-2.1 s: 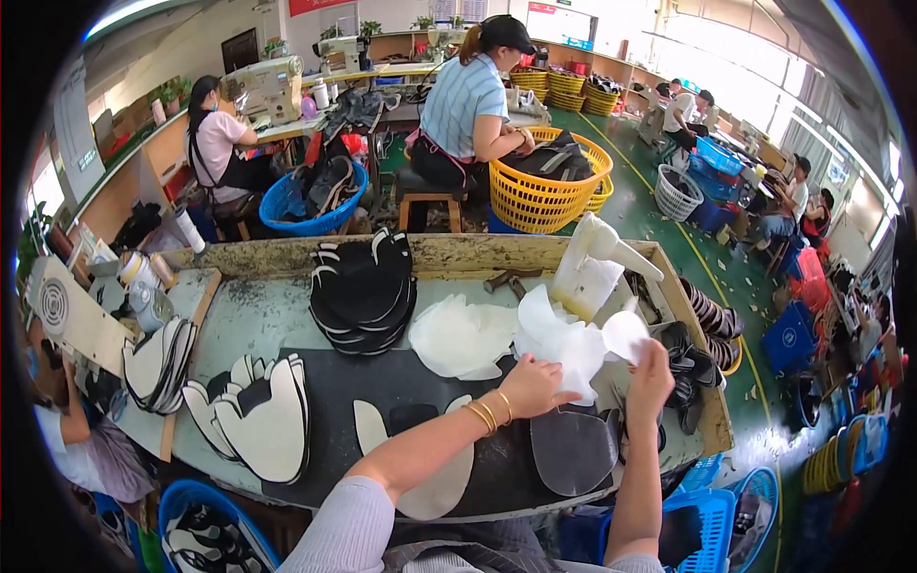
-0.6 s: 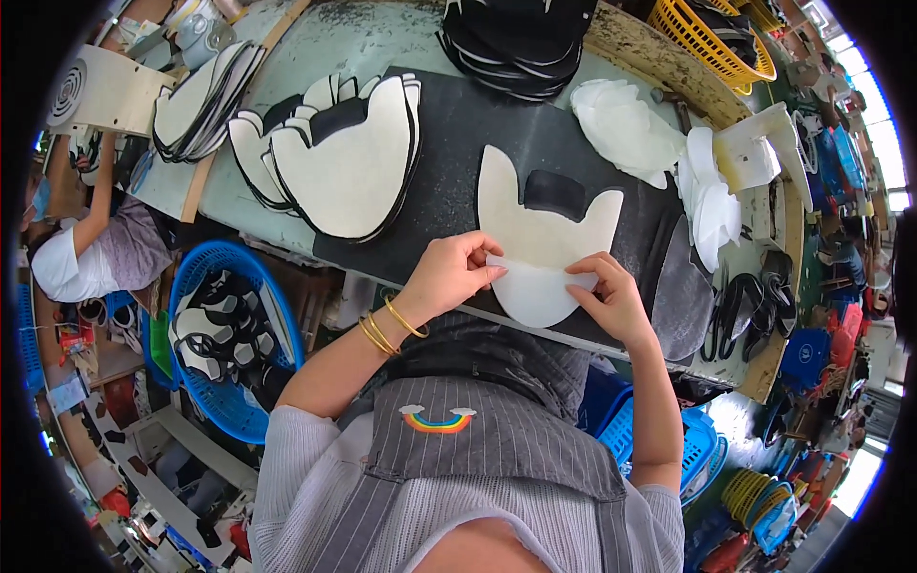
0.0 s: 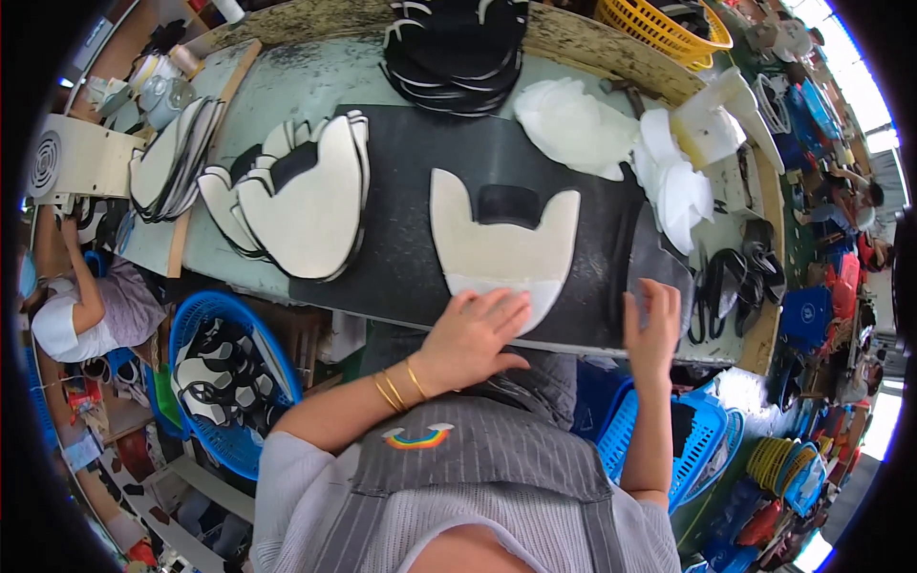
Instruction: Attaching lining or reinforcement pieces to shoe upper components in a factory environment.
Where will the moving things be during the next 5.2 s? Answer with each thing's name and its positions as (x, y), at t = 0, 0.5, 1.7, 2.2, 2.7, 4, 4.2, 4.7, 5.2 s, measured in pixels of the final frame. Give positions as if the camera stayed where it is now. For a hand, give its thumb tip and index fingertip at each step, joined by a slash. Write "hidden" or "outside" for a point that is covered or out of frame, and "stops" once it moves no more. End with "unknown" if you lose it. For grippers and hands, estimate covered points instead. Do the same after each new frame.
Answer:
white toe reinforcement piece: (504, 298) (496, 315) stops
black fabric lining piece: (659, 272) (613, 253) (550, 249) (583, 264) (588, 243) (571, 303) (609, 311) (534, 223) (507, 230)
left hand: (522, 366)/(526, 311) (617, 328)/(612, 306) (537, 278)/(547, 266) (552, 286)/(559, 287) (543, 285)/(565, 298) (547, 280)/(563, 256) (566, 285)/(573, 263) (550, 249)/(564, 242) (537, 269)/(548, 257)
right hand: (631, 301)/(642, 282) (607, 284)/(603, 282) (578, 285)/(590, 278) (582, 299)/(597, 301) (577, 308)/(577, 306) (614, 277)/(627, 256) (625, 252)/(633, 227) (575, 278)/(583, 246) (569, 309)/(578, 272)

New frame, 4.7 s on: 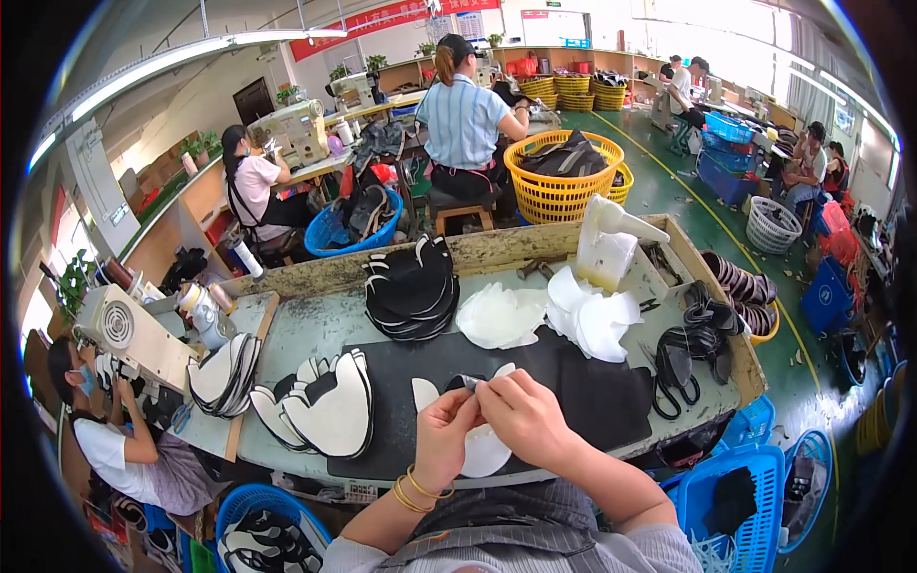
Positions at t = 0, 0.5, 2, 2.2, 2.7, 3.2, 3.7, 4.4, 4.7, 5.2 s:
black fabric lining piece: (464, 390) (449, 398) (524, 382) (501, 415) (495, 472) (418, 424) (521, 439) (501, 420) (481, 464) (482, 434)
clear lining backing film: hidden hidden (525, 375) (509, 411) (582, 459) (727, 462) hidden hidden hidden hidden
left hand: (474, 399)/(484, 393) (470, 413)/(478, 406) (476, 392)/(487, 405) (486, 391)/(500, 402) (468, 433)/(478, 440) (423, 383)/(427, 388) (535, 496)/(546, 479) (448, 396)/(461, 393) (440, 447)/(444, 441) (439, 423)/(429, 415)
right hand: (492, 410)/(480, 388) (494, 428)/(481, 402) (476, 425)/(486, 423) (511, 413)/(514, 412) (623, 444)/(617, 453) (738, 467)/(738, 462) (566, 412)/(513, 427) (554, 383)/(521, 377) (522, 456)/(517, 443) (513, 418)/(516, 410)

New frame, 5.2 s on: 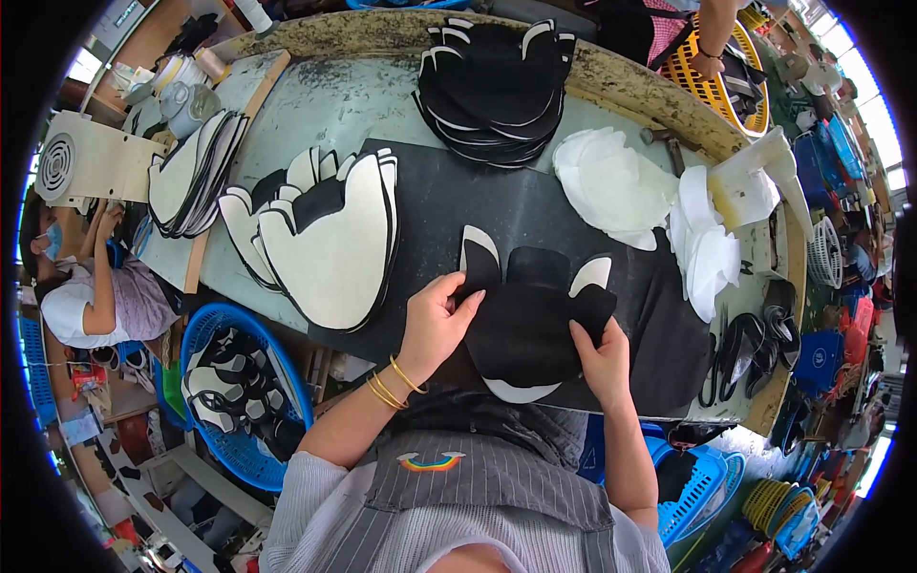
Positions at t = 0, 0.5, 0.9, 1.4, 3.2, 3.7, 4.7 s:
black fabric lining piece: (530, 329) (531, 331) (532, 323) (528, 327) (596, 343) stops
cream shoe upper with black tongue: (332, 261) (332, 261) (332, 261) (332, 261) (332, 261) (344, 261) (526, 335)
left hand: (481, 296)/(469, 279) (486, 295)/(472, 276) (563, 405)/(562, 334) (535, 393)/(547, 366) (383, 316)/(362, 284) (304, 262)/(310, 265) (570, 224)/(575, 206)
right hand: (575, 325)/(579, 312) (574, 321)/(577, 308) (576, 314)/(583, 307) (598, 302)/(610, 288) (491, 357)/(483, 335) (352, 307)/(349, 283) (597, 216)/(599, 215)

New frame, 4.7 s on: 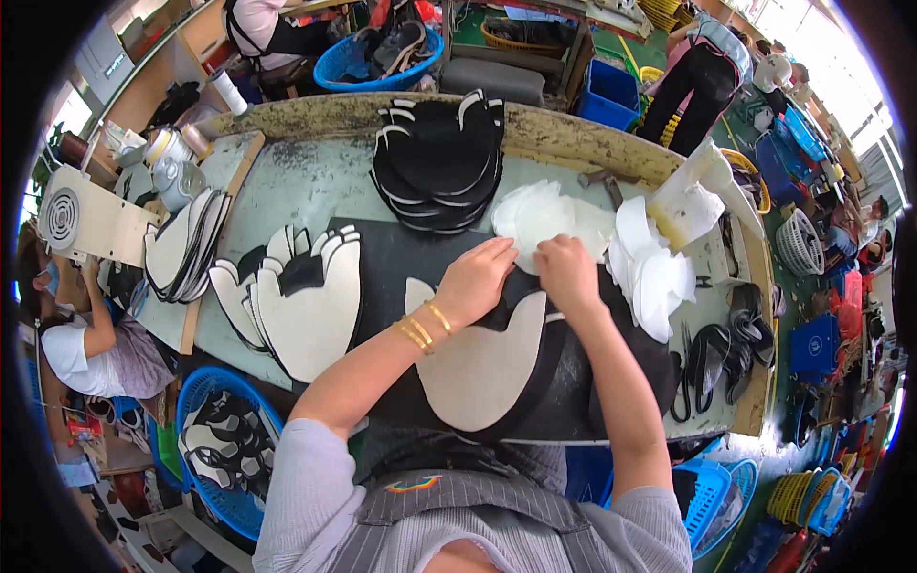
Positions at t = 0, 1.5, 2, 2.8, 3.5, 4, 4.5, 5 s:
thin translucent adhesive toe piece: hidden hidden (569, 230) (701, 234) (536, 357) (511, 390) (504, 395) (542, 412)
left hand: (512, 268)/(515, 251) (505, 254)/(504, 235) (524, 258)/(536, 242) (547, 279)/(561, 247) (476, 348)/(492, 333) (479, 356)/(502, 341) (478, 383)/(495, 367) (502, 382)/(512, 368)
right hand: (542, 257)/(543, 256) (697, 219)/(690, 222) (574, 240)/(595, 229) (722, 252)/(717, 256) (579, 339)/(587, 333) (564, 367)/(568, 360) (504, 410)/(507, 380) (557, 383)/(566, 381)

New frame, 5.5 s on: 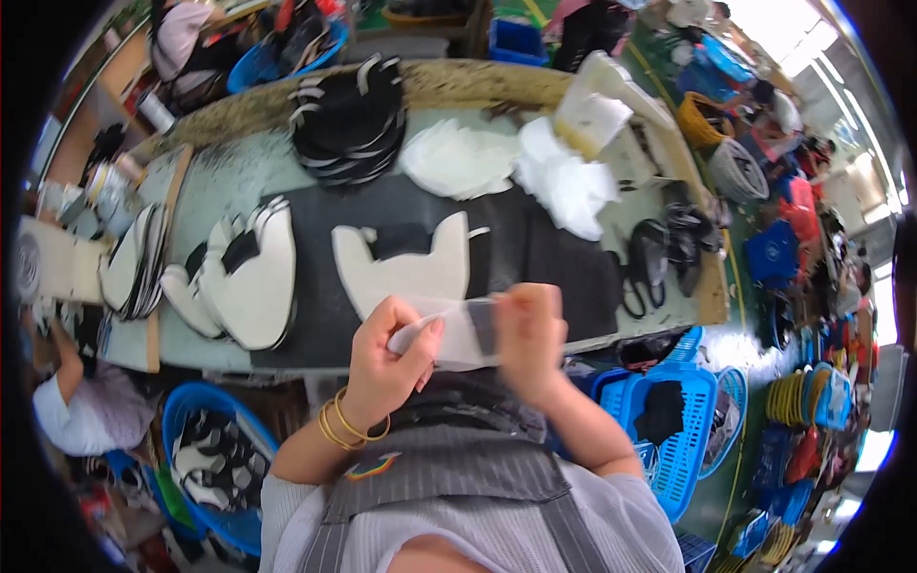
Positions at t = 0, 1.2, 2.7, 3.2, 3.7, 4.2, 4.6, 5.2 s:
thin translucent adhesive toe piece: (441, 335) (394, 321) (433, 313) (433, 313) (433, 313) hidden hidden hidden
white toe reinforcement piece: hidden (555, 193) (642, 174) (596, 190) (684, 181) (409, 326) (403, 326) (396, 313)
left hand: (439, 325)/(417, 340) (389, 321)/(381, 315) (574, 238)/(555, 216) (579, 184)/(592, 143) (549, 165)/(565, 148) (388, 319)/(380, 305) (394, 323)/(387, 308) (480, 351)/(471, 324)
right hand: (495, 296)/(508, 295) (450, 315)/(452, 305) (671, 203)/(660, 196) (624, 201)/(615, 197) (716, 242)/(710, 223) (452, 316)/(444, 305) (453, 323)/(445, 308) (567, 323)/(570, 309)

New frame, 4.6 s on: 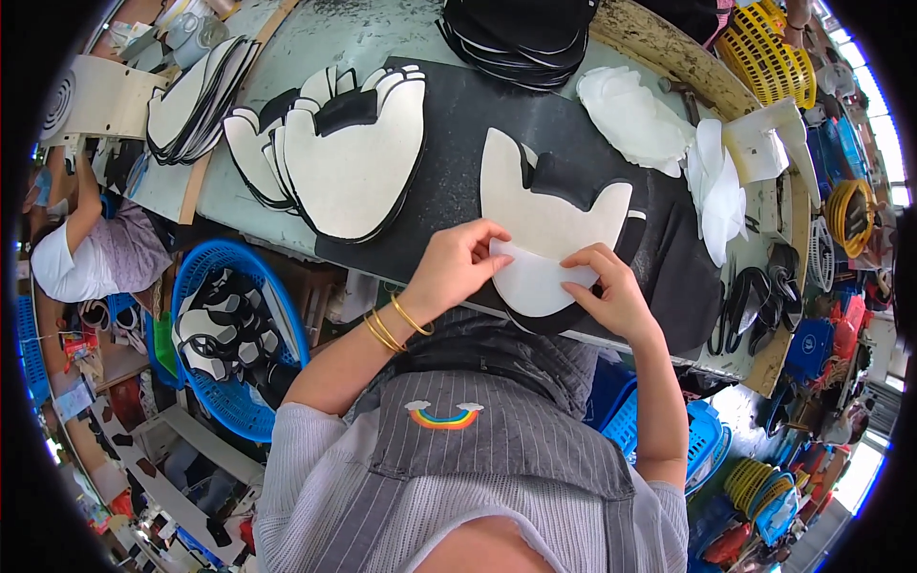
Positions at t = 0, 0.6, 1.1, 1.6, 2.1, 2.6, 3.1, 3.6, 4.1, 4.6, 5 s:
white toe reinforcement piece: (539, 281) (556, 274) (569, 310) stops
black fabric lining piece: hidden hidden hidden (692, 278) (654, 257) (616, 252) (592, 247) (569, 244) (559, 314) (595, 331) (563, 317)
clear lining backing film: hidden hidden hidden hidden hidden hidden hidden (591, 253) (611, 297) hidden hidden
stack of black lining pieces: (683, 289) (683, 289) (696, 289) (701, 273) stops
left hand: (509, 262)/(505, 242) (594, 333)/(597, 301) (678, 306)/(660, 293) (581, 335)/(590, 295) (649, 340)/(646, 315) (576, 266)/(592, 259) (584, 279)/(594, 271) (628, 317)/(615, 304) (581, 271)/(588, 292) (614, 418)/(609, 396) (518, 277)/(562, 294)
right hand: (570, 287)/(569, 267) (662, 331)/(670, 319) (653, 312)/(663, 313) (679, 342)/(676, 346) (659, 308)/(665, 302) (596, 302)/(607, 263) (615, 292)/(625, 279) (644, 303)/(642, 303) (617, 325)/(617, 325) (650, 370)/(605, 352) (644, 318)/(597, 288)

